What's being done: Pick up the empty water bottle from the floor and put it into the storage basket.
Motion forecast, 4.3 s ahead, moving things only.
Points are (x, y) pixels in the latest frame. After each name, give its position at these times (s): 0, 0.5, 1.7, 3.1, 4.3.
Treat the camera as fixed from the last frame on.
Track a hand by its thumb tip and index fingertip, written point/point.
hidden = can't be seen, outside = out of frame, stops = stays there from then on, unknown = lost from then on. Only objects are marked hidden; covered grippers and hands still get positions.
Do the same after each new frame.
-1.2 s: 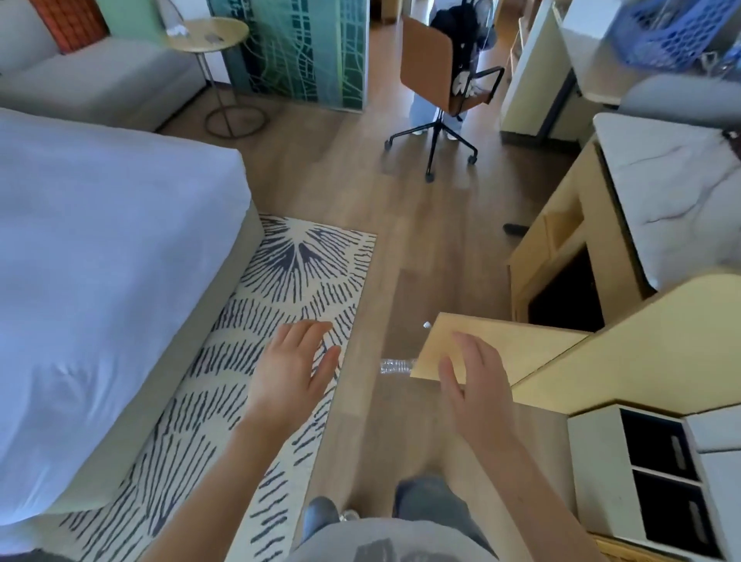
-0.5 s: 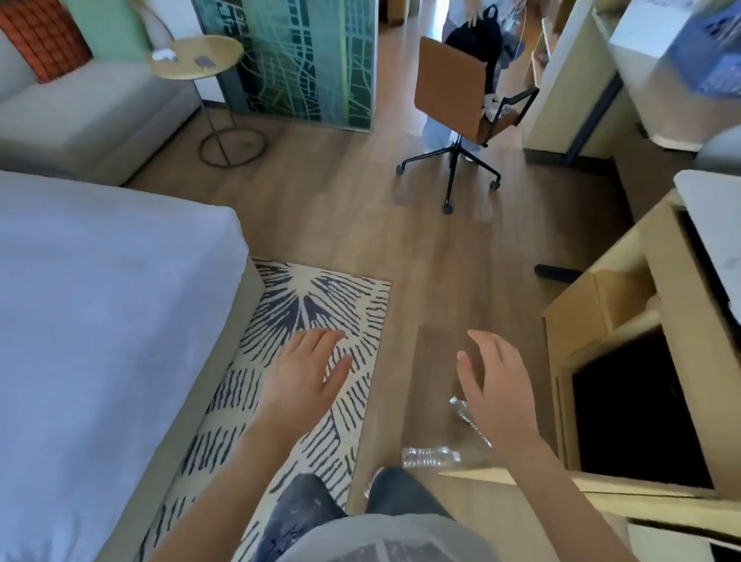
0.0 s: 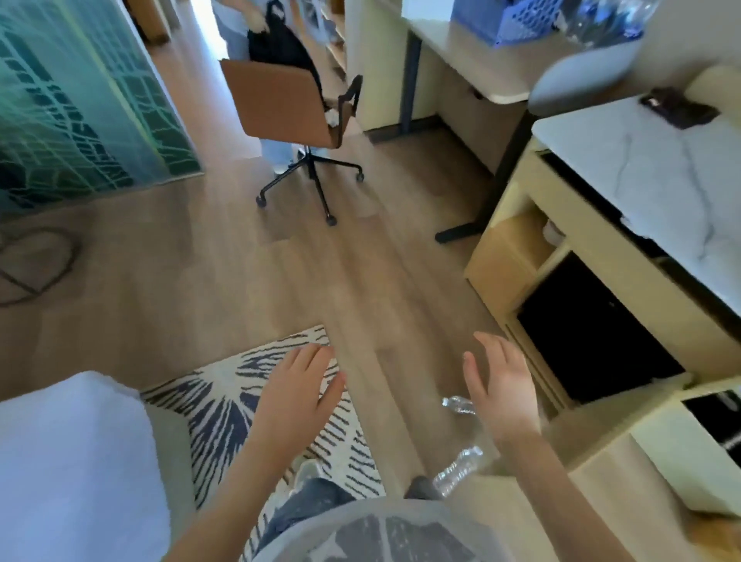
clear plastic bottle with white cap: (462, 406) (462, 406) (462, 406) (468, 408) (491, 318)
clear plastic bottle with white cap: (457, 470) (457, 470) (457, 470) (460, 464) (517, 387)
left hand: (340, 371)/(333, 360) (397, 297)/(406, 283) (494, 303)/(502, 306) (467, 398)/(473, 419) (501, 328)/(491, 320)
right hand: (469, 357)/(476, 341) (517, 420)/(537, 413) (490, 386)/(509, 394) (447, 464)/(460, 477) (493, 377)/(509, 399)

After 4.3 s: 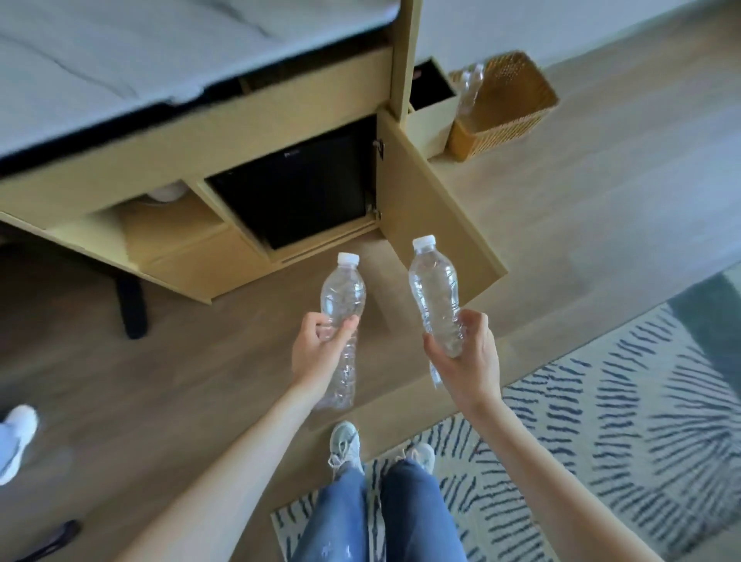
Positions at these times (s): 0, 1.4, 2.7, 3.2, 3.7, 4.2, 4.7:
clear plastic bottle with white cap: (340, 330) outside outside outside outside (524, 27) (501, 77)
clear plastic bottle with white cap: (438, 308) outside outside outside outside (549, 11) (518, 66)
left hand: (357, 318)/(336, 326) outside outside outside outside (533, 26)/(513, 32) (506, 82)/(494, 76)
right hand: (427, 338)/(454, 322) outside outside outside outside (542, 31)/(546, 22) (510, 83)/(515, 71)

